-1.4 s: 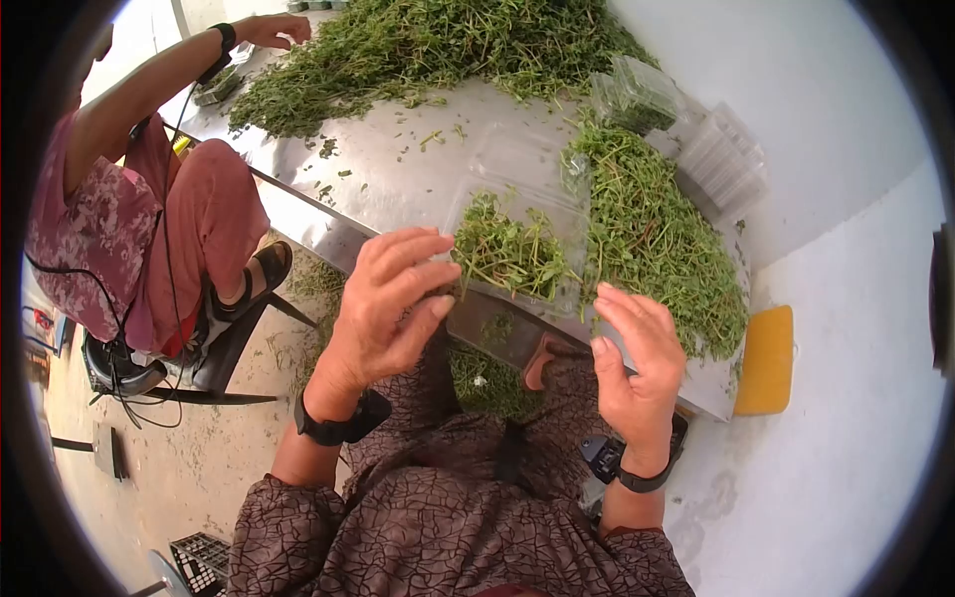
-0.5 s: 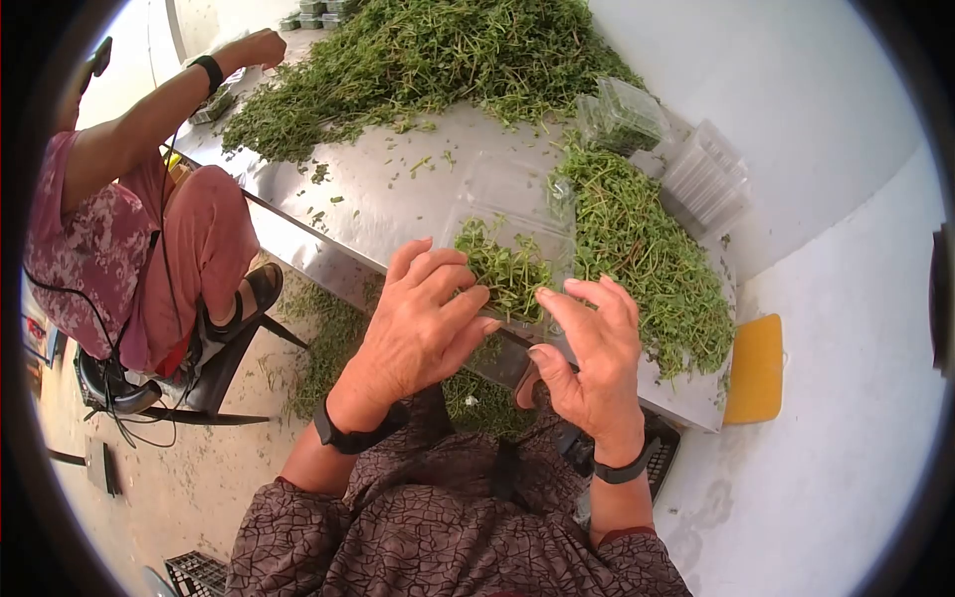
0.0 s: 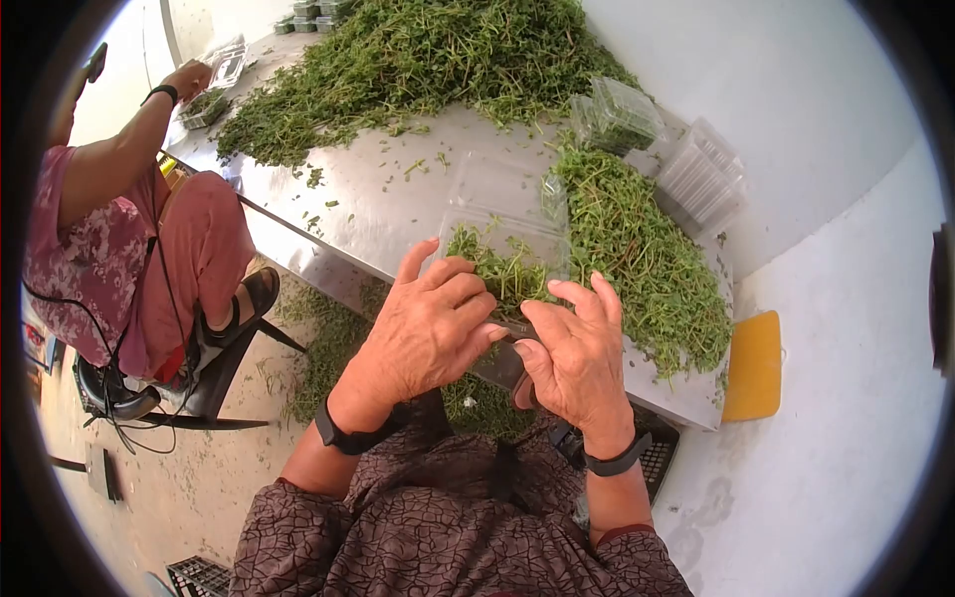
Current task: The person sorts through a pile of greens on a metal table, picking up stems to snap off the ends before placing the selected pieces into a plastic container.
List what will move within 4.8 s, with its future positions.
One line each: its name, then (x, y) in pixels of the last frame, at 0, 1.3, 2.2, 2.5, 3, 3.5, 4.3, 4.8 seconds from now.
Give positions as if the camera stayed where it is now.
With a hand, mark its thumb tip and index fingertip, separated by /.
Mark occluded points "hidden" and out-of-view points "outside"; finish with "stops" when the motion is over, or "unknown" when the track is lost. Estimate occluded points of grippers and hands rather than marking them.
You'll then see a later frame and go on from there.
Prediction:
clear plastic clamshell container with greens: (503, 251) (499, 248) (513, 262) (512, 260) (515, 255) (495, 217) (467, 211) (467, 211)
left hand: (493, 334)/(486, 306) (502, 318)/(495, 281) (494, 291)/(488, 262) (493, 297)/(488, 267) (494, 322)/(488, 273) (478, 293)/(488, 263) (565, 292)/(600, 275) (565, 309)/(594, 283)
right hand: (515, 340)/(531, 306) (502, 325)/(516, 275) (591, 347)/(588, 295) (574, 354)/(577, 299) (533, 348)/(547, 316) (608, 349)/(617, 325) (607, 352)/(614, 339) (609, 349)/(612, 337)

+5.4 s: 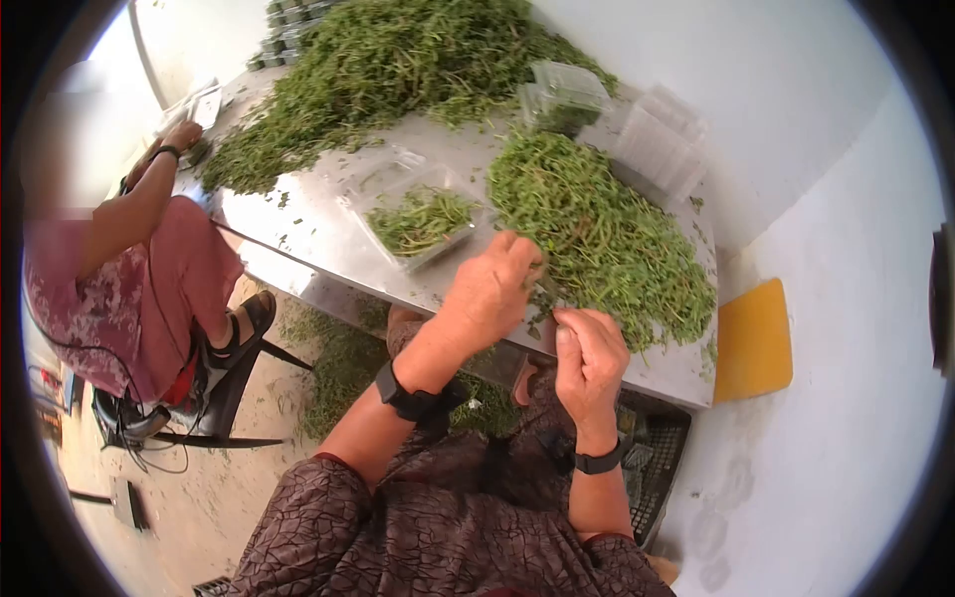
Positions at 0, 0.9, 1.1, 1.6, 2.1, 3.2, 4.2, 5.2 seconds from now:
small green sprig: (537, 269) (407, 213) hidden hidden hidden hidden hidden hidden
leafy green sprig: hidden hidden hidden hidden (594, 260) (562, 246) (487, 175) hidden
left hand: (529, 276)/(533, 260) (394, 219)/(408, 174) (433, 303)/(450, 287) (470, 385)/(474, 379) (480, 376)/(484, 376) (485, 390)/(499, 380) (494, 379)/(503, 371) (473, 400)/(485, 392)

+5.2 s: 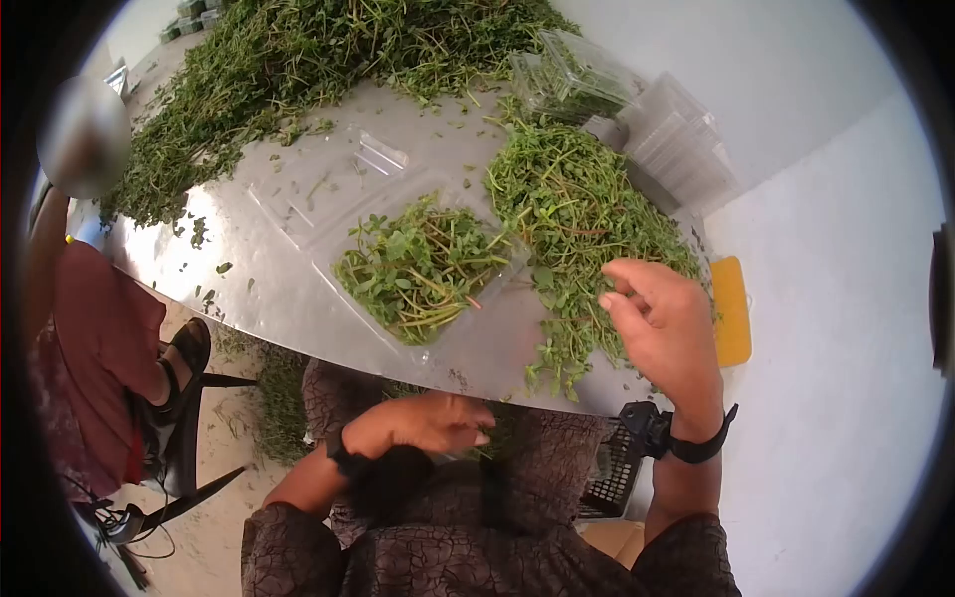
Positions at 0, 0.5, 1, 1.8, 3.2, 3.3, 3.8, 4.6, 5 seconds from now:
thin-stemmed green sprig: hidden hidden hidden (526, 258) (509, 296) (500, 286) (462, 278) (414, 261) (467, 281)
left hand: (480, 447)/(486, 429) (417, 455)/(424, 429) (414, 373)/(423, 331) (455, 405)/(431, 337) (488, 297)/(499, 288) (478, 290)/(490, 279) (455, 287)/(462, 273) (409, 271)/(425, 260) (413, 294)/(442, 248)
right hand: (608, 301)/(611, 268) (575, 360)/(579, 329) (580, 259)/(588, 209) (553, 246)/(564, 245) (523, 310)/(525, 278) (521, 295)/(516, 271) (500, 280)/(492, 262) (521, 243)/(509, 240) (518, 284)/(508, 259)

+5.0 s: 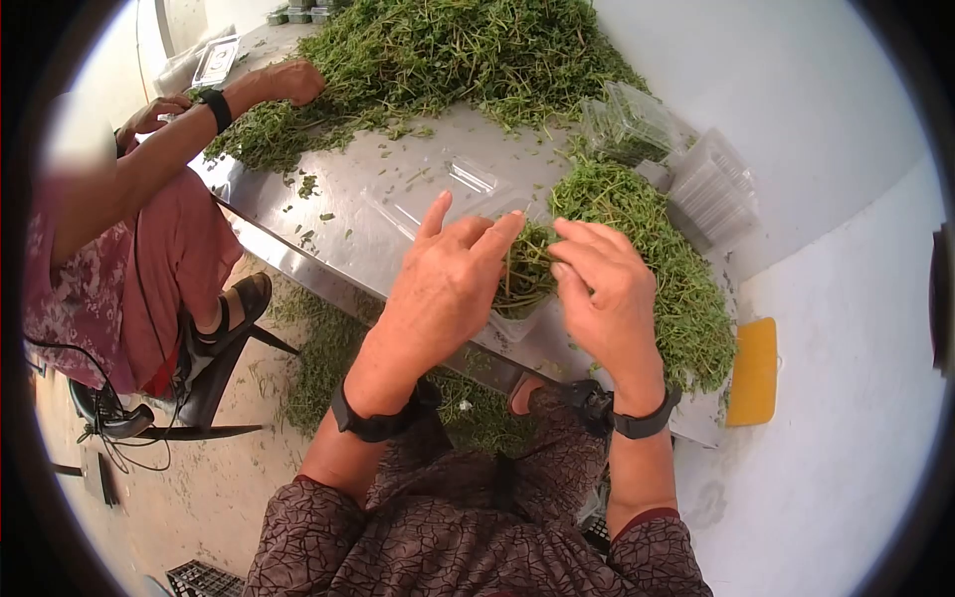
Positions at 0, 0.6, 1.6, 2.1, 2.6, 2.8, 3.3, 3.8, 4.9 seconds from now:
clear plastic clamshell container with greens: (486, 239) (486, 239) (491, 251) (508, 264) (503, 259) (497, 253) (495, 262) (479, 258) (496, 266)
left hand: (484, 259)/(512, 227) (496, 291)/(500, 278) (482, 337)/(502, 313) (526, 353)/(535, 307) (553, 337)/(543, 294) (548, 341)/(540, 292) (533, 343)/(518, 321) (533, 349)/(530, 309) (489, 354)/(493, 305)
right hand: (562, 268)/(558, 246) (571, 306)/(570, 287) (517, 327)/(537, 307) (585, 350)/(600, 301) (610, 332)/(619, 292) (562, 349)/(575, 302) (554, 316)/(571, 276) (538, 279)/(546, 244) (611, 267)/(619, 232)

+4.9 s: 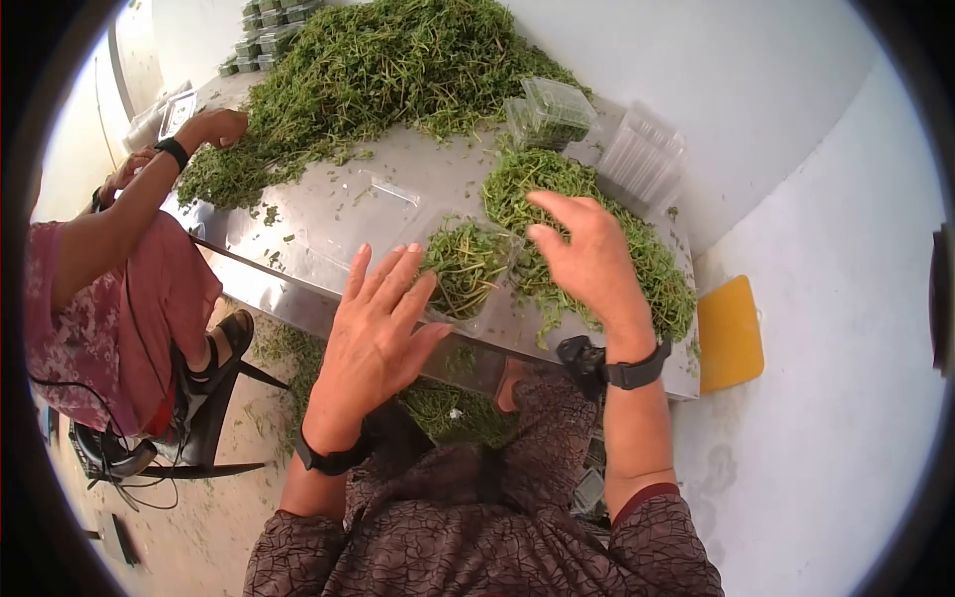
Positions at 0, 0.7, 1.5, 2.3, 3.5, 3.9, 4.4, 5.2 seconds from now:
clear plastic clamshell container with greens: (440, 257) (440, 257) (416, 248) stops
thick-stemmed leafy sprig: hidden (556, 223) (564, 235) (571, 242) (517, 314) (505, 327) (477, 320) (486, 375)
left hand: (436, 329)/(429, 281) (427, 329)/(445, 304) (419, 311)/(437, 281) (424, 312)/(434, 286) (507, 360)/(493, 286) (498, 343)/(523, 323) (464, 316)/(492, 321) (477, 394)/(471, 396)
right hand: (531, 232)/(535, 202) (564, 227)/(566, 229) (567, 230)/(575, 240) (584, 239)/(590, 244) (514, 340)/(513, 333) (499, 368)/(496, 342) (489, 382)/(498, 357) (510, 391)/(500, 366)

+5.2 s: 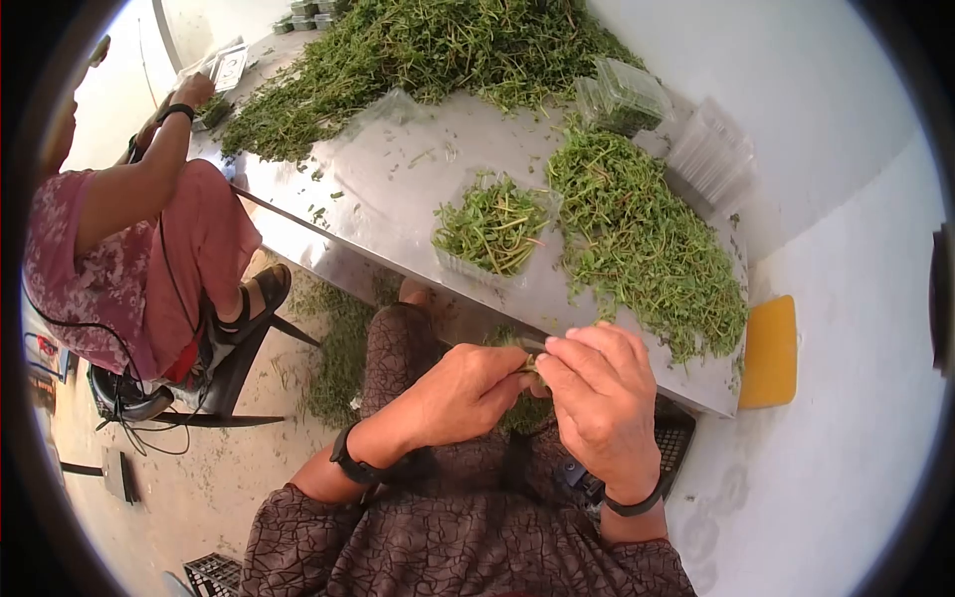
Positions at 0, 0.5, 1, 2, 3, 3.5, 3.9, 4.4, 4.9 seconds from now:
thick-stemmed leafy sprig: (533, 364) (556, 382) (559, 361) (546, 364) (467, 204) hidden hidden hidden hidden
pale-stemmed green sprig: hidden hidden hidden hidden hidden hidden hidden (627, 262) (650, 249)
left hand: (519, 383)/(512, 384) (541, 394)/(542, 386) (543, 360)/(563, 354) (529, 387)/(524, 387) (442, 189)/(458, 174) (419, 238)/(432, 221) (411, 261)/(421, 249) (524, 394)/(518, 388) (523, 406)/(517, 399)
right hand: (556, 384)/(550, 357) (587, 373)/(579, 362) (584, 363)/(576, 358) (549, 381)/(554, 372) (573, 347)/(568, 342) (568, 213)/(566, 206) (625, 243)/(628, 229) (624, 278)/(634, 266) (670, 262)/(666, 265)

